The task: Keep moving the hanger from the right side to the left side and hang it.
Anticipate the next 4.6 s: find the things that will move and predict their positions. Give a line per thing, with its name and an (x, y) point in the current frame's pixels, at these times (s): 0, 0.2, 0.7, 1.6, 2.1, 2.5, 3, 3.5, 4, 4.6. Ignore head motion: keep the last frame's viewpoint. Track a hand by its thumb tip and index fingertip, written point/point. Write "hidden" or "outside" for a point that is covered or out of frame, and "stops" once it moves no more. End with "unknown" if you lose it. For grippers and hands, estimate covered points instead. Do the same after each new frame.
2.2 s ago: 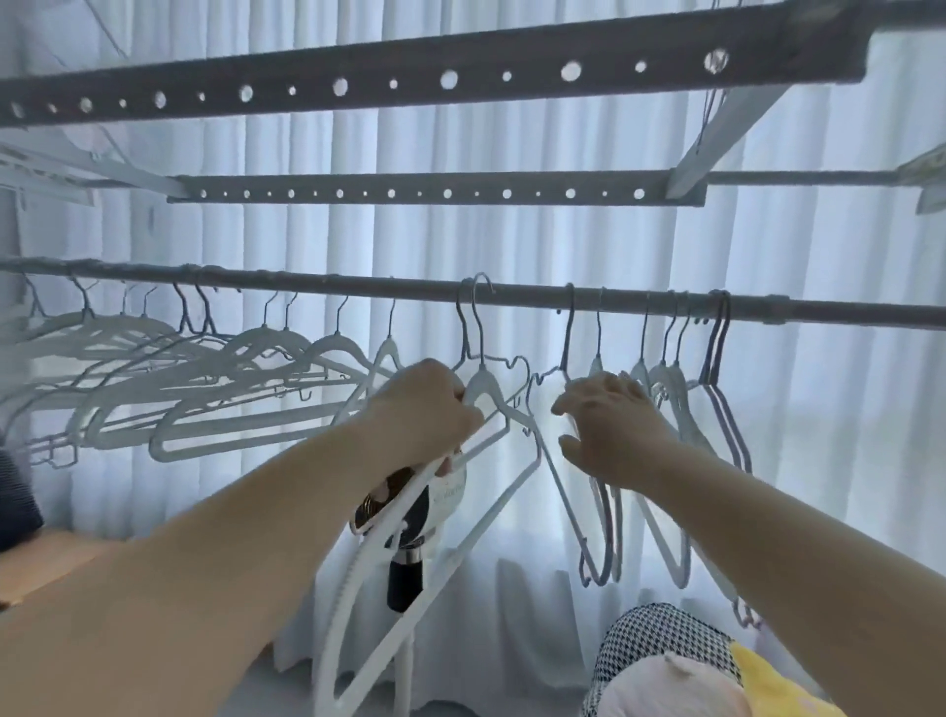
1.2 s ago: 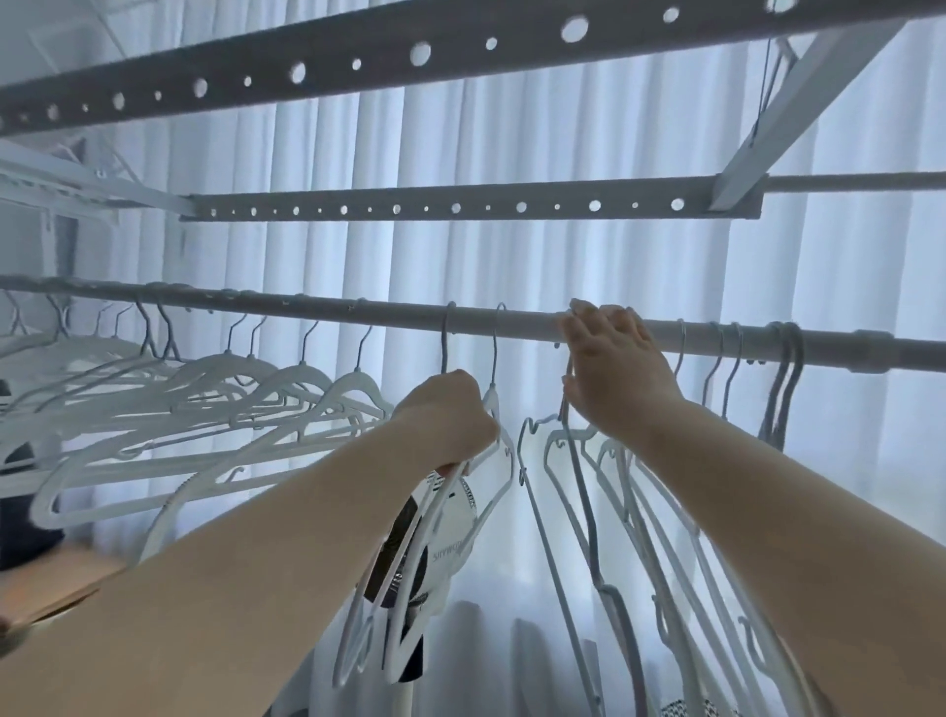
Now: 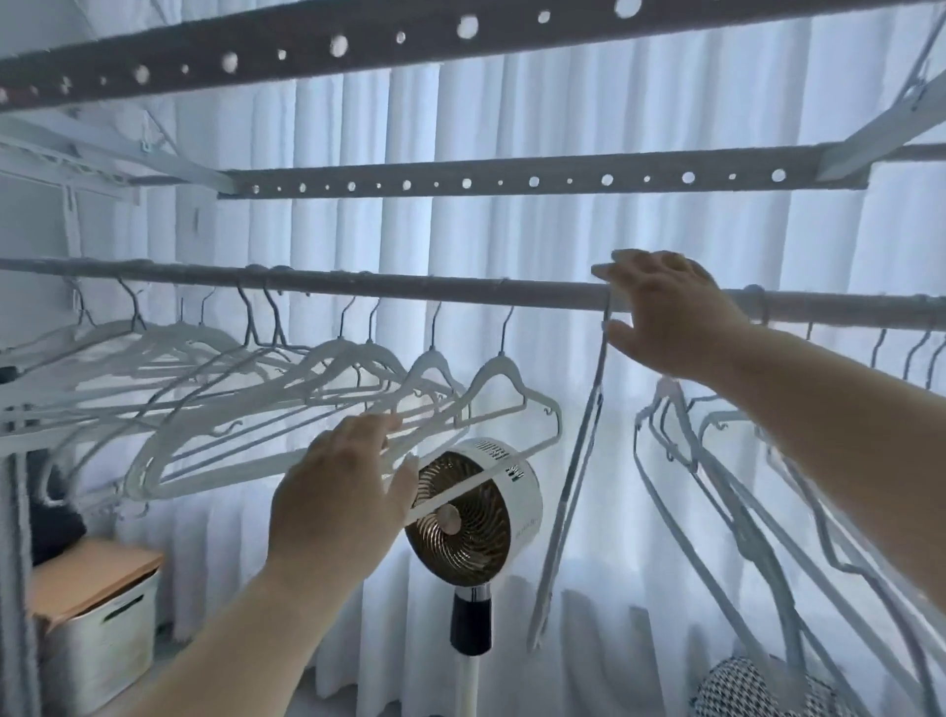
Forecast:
white plastic hanger: (717, 525) (653, 515) (643, 506) (590, 528) stops
white plastic hanger: (473, 436) (466, 434) (466, 423) (454, 539) (307, 698) outside outside outside (366, 623) (463, 437)
dark wire hanger: (573, 480) (552, 488) (589, 504) (517, 509) (517, 509) (517, 509) (517, 509) (517, 509) (517, 509) (666, 515)
left hand: (413, 446)/(399, 410) (412, 456)/(408, 434) (407, 441)/(407, 453) (341, 571)/(352, 593) outside outside outside outside (386, 541)/(415, 541) (474, 370)/(493, 348)
right hand: (601, 314)/(586, 257) (575, 315)/(568, 267) (594, 323)/(575, 272) (476, 407)/(448, 369) (424, 478)/(433, 497) (119, 594)/(109, 664) (24, 625)/outside (326, 462)/(355, 487) (510, 442)/(516, 413) (599, 338)/(600, 279)

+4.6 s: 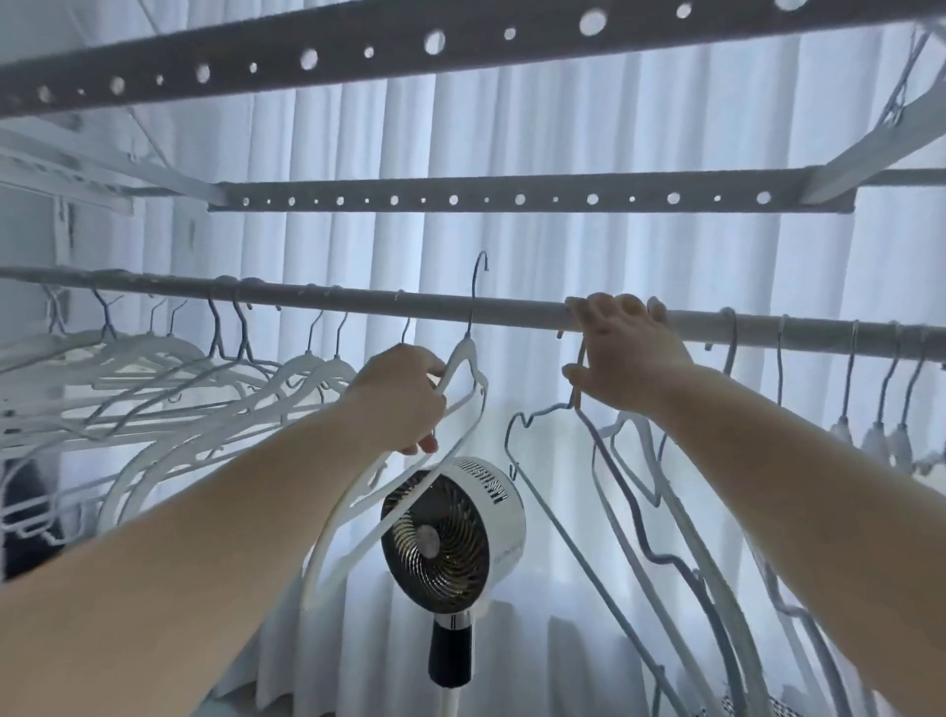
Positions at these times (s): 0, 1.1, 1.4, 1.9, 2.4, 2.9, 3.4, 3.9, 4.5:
white plastic hanger: (414, 458) (456, 493) (445, 502) (484, 487) (497, 500) (337, 533) stops
white plastic hanger: (321, 453) (321, 453) (341, 453) (338, 436) (327, 515) (199, 609) outside hidden outside
dark wire hanger: (621, 547) (584, 525) (560, 515) (575, 497) (507, 496) stops
left hand: (429, 389)/(452, 366) (360, 434)/(345, 392) (305, 454)/(317, 428) (325, 418)/(341, 435) (300, 489)/(313, 507) (79, 629)/(114, 632) outside outside outside
right hand: (562, 358)/(565, 297) (505, 336)/(510, 275) (460, 324)/(469, 282) (484, 318)/(491, 304) (474, 340)/(479, 295) (332, 422)/(333, 365) outside outside outside

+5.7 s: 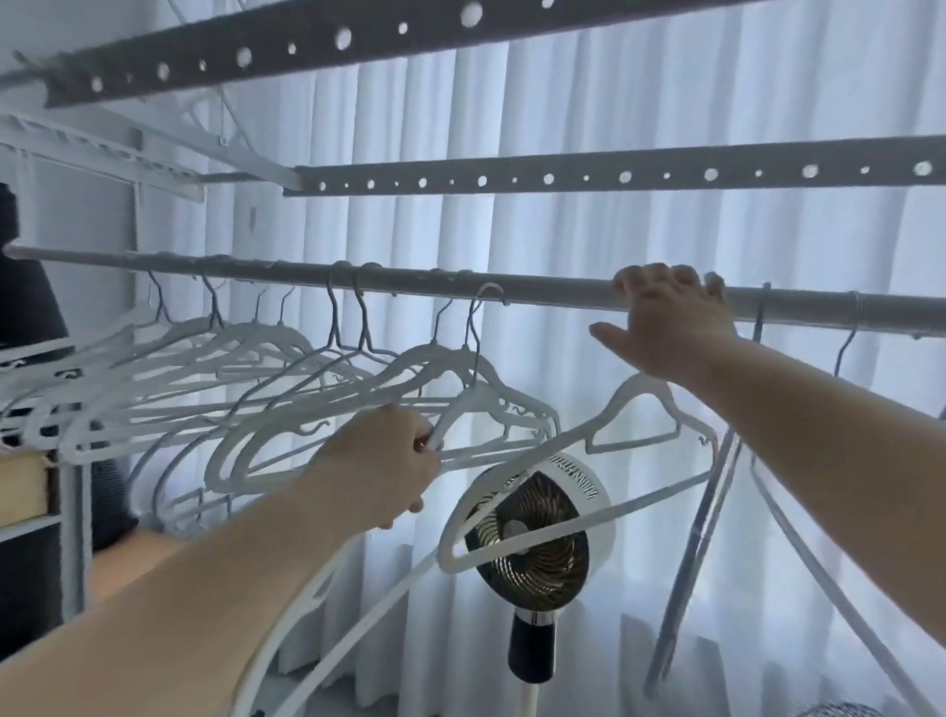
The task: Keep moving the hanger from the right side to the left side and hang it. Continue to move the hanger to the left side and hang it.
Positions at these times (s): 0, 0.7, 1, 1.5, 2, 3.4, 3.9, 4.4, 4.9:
white plastic hanger: (606, 466) (662, 479) (617, 476) (613, 473) (651, 477) (674, 504) (680, 495) stops
white plastic hanger: (414, 517) (499, 426) (500, 437) (509, 427) (543, 450) (571, 483) (359, 690) stops
white plastic hanger: (399, 421) (399, 421) (399, 421) (399, 421) (401, 425) (447, 470) (295, 576) outside hidden
left hand: (427, 449)/(438, 469) (530, 387)/(533, 408) (532, 402)/(536, 421) (416, 348)/(420, 342) (357, 410)/(357, 428) (407, 437)/(401, 473) (186, 564)/(184, 622) outside outside
right hand: (594, 323)/(617, 282) (658, 310)/(626, 275) (635, 316)/(618, 273) (547, 296)/(558, 256) (574, 297)/(571, 282) (564, 335)/(554, 272) (451, 382)/(443, 294) (34, 537)/outside outside

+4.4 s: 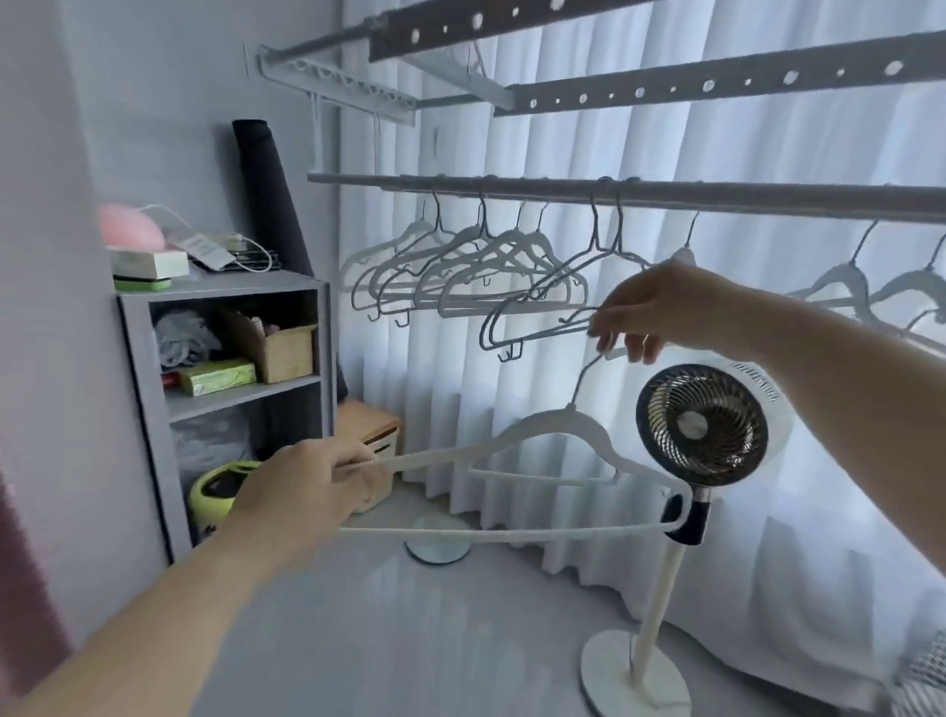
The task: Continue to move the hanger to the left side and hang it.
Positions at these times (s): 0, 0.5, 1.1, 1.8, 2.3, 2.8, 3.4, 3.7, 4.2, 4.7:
white plastic hanger: (835, 303) (835, 303) (835, 303) (886, 368) (859, 363) (877, 365) (860, 353) (848, 345) (829, 342) (788, 343)
white plastic hanger: (525, 480) (561, 632) (593, 566) (755, 375) (825, 298) (825, 310) (815, 304) (791, 294) (835, 284) (654, 326)
white plastic hanger: (665, 281) (665, 281) (665, 281) (665, 281) (665, 281) (665, 281) (665, 281) (662, 308) (683, 326) (639, 374)
left hand: (390, 455)/(386, 479) (474, 503)/(475, 500) (556, 545)/(575, 541) (697, 368)/(715, 355) (736, 294)/(755, 284) (756, 310)/(762, 301) (664, 288)/(646, 257) (629, 299)/(624, 323) (646, 302)/(650, 321) (570, 379)/(588, 397)
right hand: (588, 325)/(592, 344) (537, 392)/(553, 413) (634, 350)/(633, 366) (876, 229)/(863, 210) (857, 220)/(856, 174) (853, 226)/(858, 176) (794, 213)/(799, 181) (780, 204)/(795, 185) (787, 212)/(796, 177) (714, 267)/(706, 217)

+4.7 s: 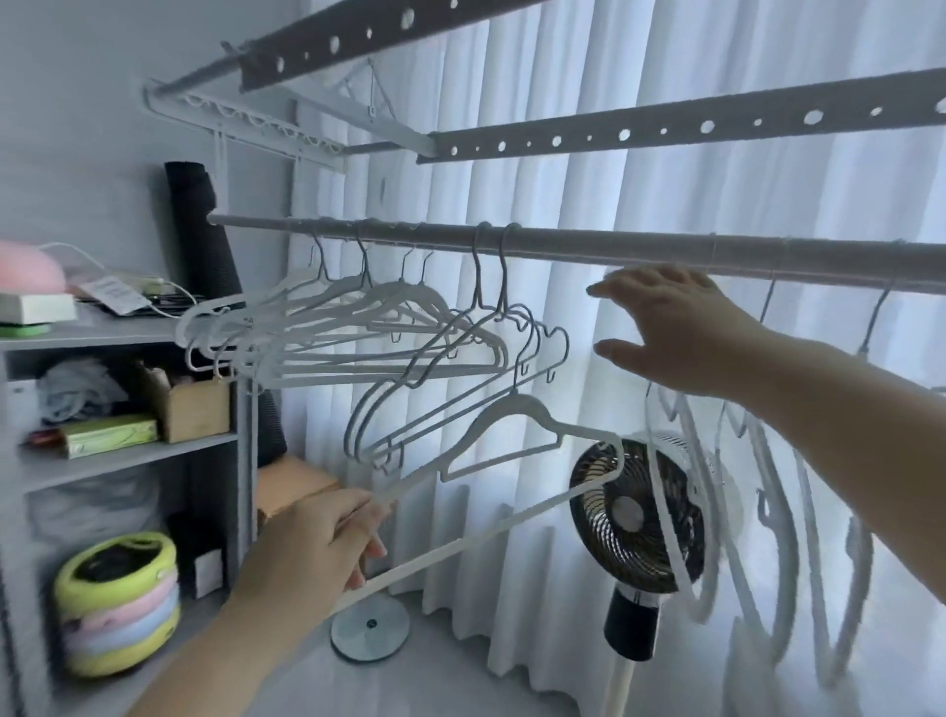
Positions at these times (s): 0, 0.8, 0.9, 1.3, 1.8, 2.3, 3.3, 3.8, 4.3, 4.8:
white plastic hanger: (757, 517) (757, 517) (757, 517) (757, 517) (757, 517) (757, 517) (723, 465) (746, 436) hidden hidden
white plastic hanger: (683, 495) (683, 495) (683, 495) (683, 495) (683, 495) (642, 428) (666, 464) (690, 446) (629, 416) (629, 416)
white plastic hanger: (480, 488) (140, 683) outside outside (257, 708) (455, 502) (570, 418) (559, 403) stops
dark wire hanger: (466, 381) (466, 381) (466, 381) (466, 381) (466, 381) (466, 381) (466, 381) (466, 381) (466, 381) (433, 385)
dark wire hanger: (436, 378) (436, 378) (436, 378) (436, 378) (436, 378) (436, 378) (436, 378) (436, 378) (436, 378) (412, 375)
left hand: (379, 494)/(395, 525) outside outside outside (174, 712)/(178, 713) (402, 487)/(420, 481) (553, 385)/(574, 379) (477, 349)/(485, 351) (304, 316)/(311, 296) (319, 347)/(332, 345)
right hand: (584, 337)/(577, 270) (212, 487)/(208, 534) (198, 492)/(183, 536) (177, 467)/(130, 499) (347, 446)/(327, 458) (677, 257)/(673, 242) (684, 275)/(690, 231) (645, 268)/(650, 210) (481, 243)/(487, 205) (441, 242)/(462, 216)

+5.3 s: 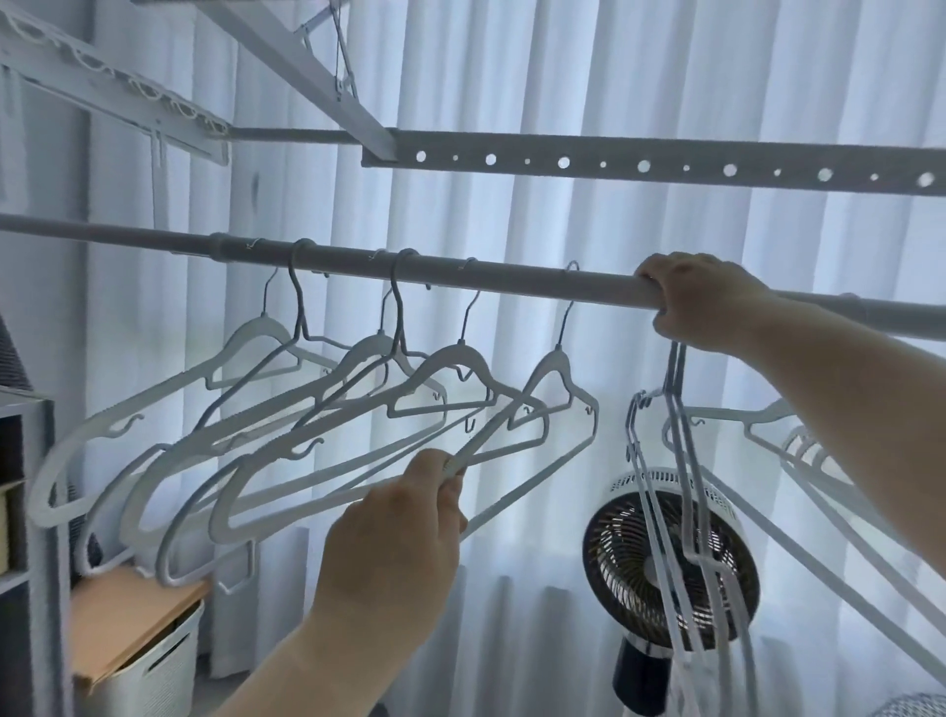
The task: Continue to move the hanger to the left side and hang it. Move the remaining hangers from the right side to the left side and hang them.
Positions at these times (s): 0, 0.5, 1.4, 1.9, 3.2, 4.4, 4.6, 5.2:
white plastic hanger: (517, 451) (525, 468) outside outside outside (555, 463) (559, 468) (571, 488)
dark wire hanger: (702, 532) (747, 533) (866, 715) (866, 715) (866, 715) (686, 501) (710, 512) (740, 536)
dark wire hanger: (677, 532) (728, 532) (834, 705) (834, 705) (834, 705) (669, 499) (693, 510) (723, 537)
left hand: (444, 455)/(453, 455) (485, 440)/(487, 447) (322, 697)/outside outside unknown
right hand: (667, 305)/(639, 282) (693, 300)/(668, 286) (559, 480)/(521, 440) (481, 600)/(491, 654) (462, 699)/(452, 642) (672, 323)/(658, 278) (677, 321)/(652, 269) (684, 321)/(651, 268)

